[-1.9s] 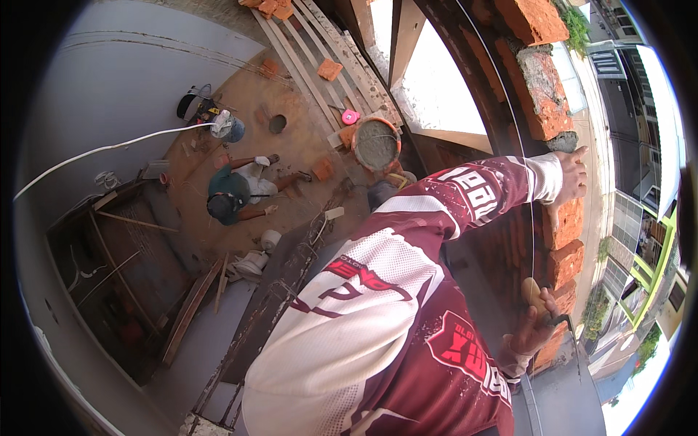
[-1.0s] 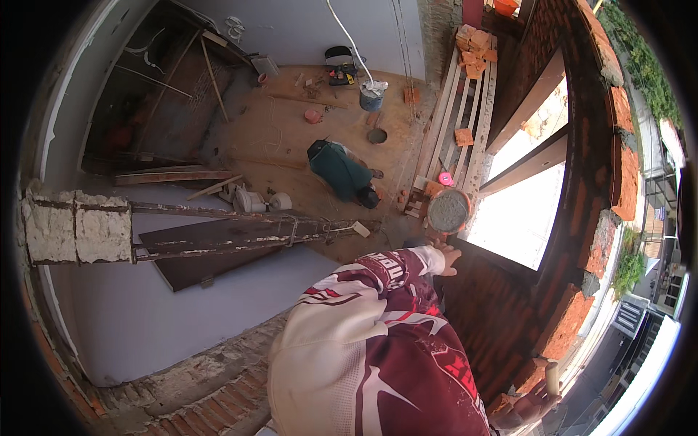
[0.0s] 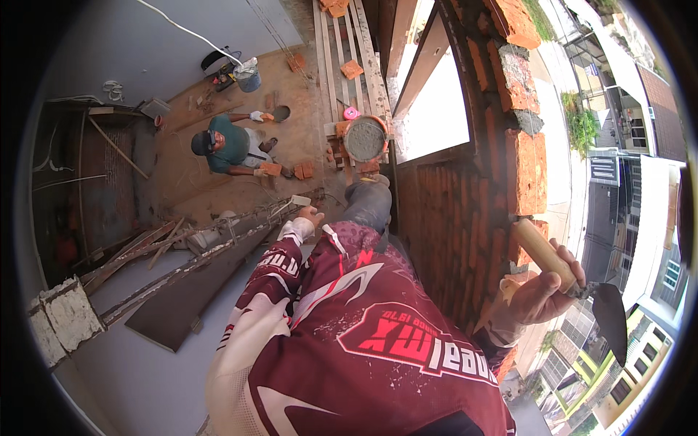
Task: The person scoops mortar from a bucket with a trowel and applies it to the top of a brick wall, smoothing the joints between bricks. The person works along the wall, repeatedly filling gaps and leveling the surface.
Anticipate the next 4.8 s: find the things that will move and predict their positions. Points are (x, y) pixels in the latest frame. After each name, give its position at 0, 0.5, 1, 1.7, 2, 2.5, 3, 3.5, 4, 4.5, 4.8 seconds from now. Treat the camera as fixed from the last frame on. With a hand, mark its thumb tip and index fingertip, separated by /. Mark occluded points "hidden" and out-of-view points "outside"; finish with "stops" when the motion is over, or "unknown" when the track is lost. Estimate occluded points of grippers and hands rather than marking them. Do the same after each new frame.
steel trowel with wooden handle: (585, 292) (429, 201) (388, 172) (369, 149) (371, 149) (382, 139) (380, 145) (371, 157) (376, 146) (370, 157) (368, 160)
left hand: (323, 215)/(315, 212) (330, 212)/(322, 209) (359, 219)/(352, 207) (361, 225)/(353, 210) (350, 164)/(343, 163) (353, 141)/(344, 150) (345, 147)/(343, 153) (346, 146)/(347, 152) (344, 150)/(348, 160) stops
right hand: (556, 280)/(571, 258) (418, 234)/(429, 228) (391, 189)/(395, 186) (364, 162)/(370, 165) (377, 163)/(378, 159) (386, 157)/(391, 151) (381, 155)/(387, 153) (371, 167)/(374, 170) (381, 159)/(383, 158) (370, 167)/(372, 171) (371, 170)/(372, 172)

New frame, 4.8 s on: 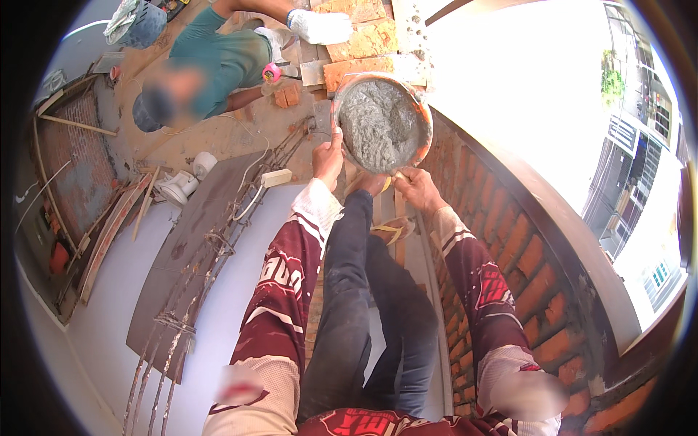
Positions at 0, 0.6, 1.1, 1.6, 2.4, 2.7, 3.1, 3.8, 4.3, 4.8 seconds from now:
steel trowel with wooden handle: (388, 153) (413, 211) hidden hidden hidden outside (410, 123) (397, 128) (381, 138) (394, 148)
left hand: (338, 128)/(342, 149) (292, 238)/(293, 242) (281, 259)/(281, 260) (278, 214)/(277, 210) (292, 201)/(290, 200) (332, 274)/(312, 251) (364, 309)/(340, 266) (366, 306)/(342, 266) stops
right hand: (395, 179)/(395, 176) (427, 254)/(420, 240) unknown

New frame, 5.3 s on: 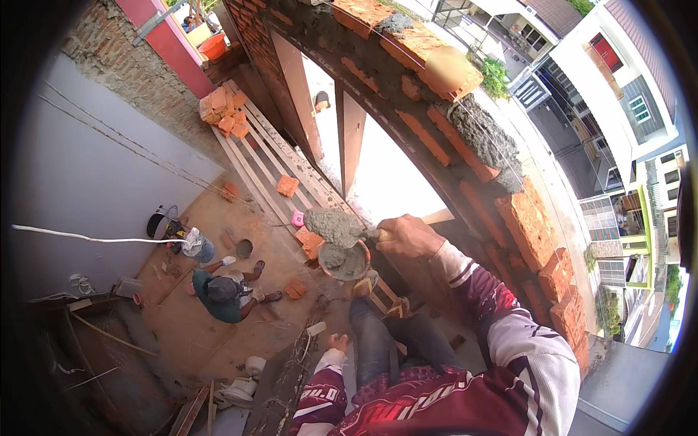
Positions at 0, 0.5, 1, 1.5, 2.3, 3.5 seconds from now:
steel trowel with wooden handle: (346, 230) (434, 151) (391, 118) (412, 112) (365, 160) (426, 122)
left hand: (347, 334)/(337, 332) (313, 335)/(309, 336) (310, 303)/(306, 304) (310, 311)/(305, 311) (315, 312)/(311, 312) (308, 313)/(304, 315)
right hand: (382, 245)/(385, 233) (453, 183)/(453, 191) (403, 145)/(412, 143) (423, 146)/(431, 145) (406, 183)/(409, 173) (440, 160)/(449, 151)

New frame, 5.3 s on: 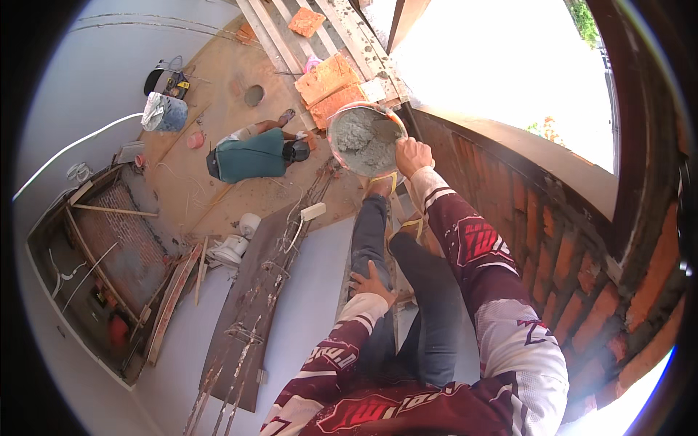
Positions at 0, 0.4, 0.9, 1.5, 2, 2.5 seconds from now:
steel trowel with wooden handle: (387, 132) (382, 150) (388, 148) (385, 151) (408, 210) hidden
left hand: (394, 293)/(366, 261) (397, 289)/(370, 260) (396, 286)/(369, 258) (395, 286)/(367, 258) (362, 260)/(347, 243) (294, 258)/(289, 252)
right hand: (402, 147)/(405, 149) (392, 165)/(389, 161) (404, 154)/(409, 157) (402, 169)/(407, 162) (462, 260)/(472, 230) unknown

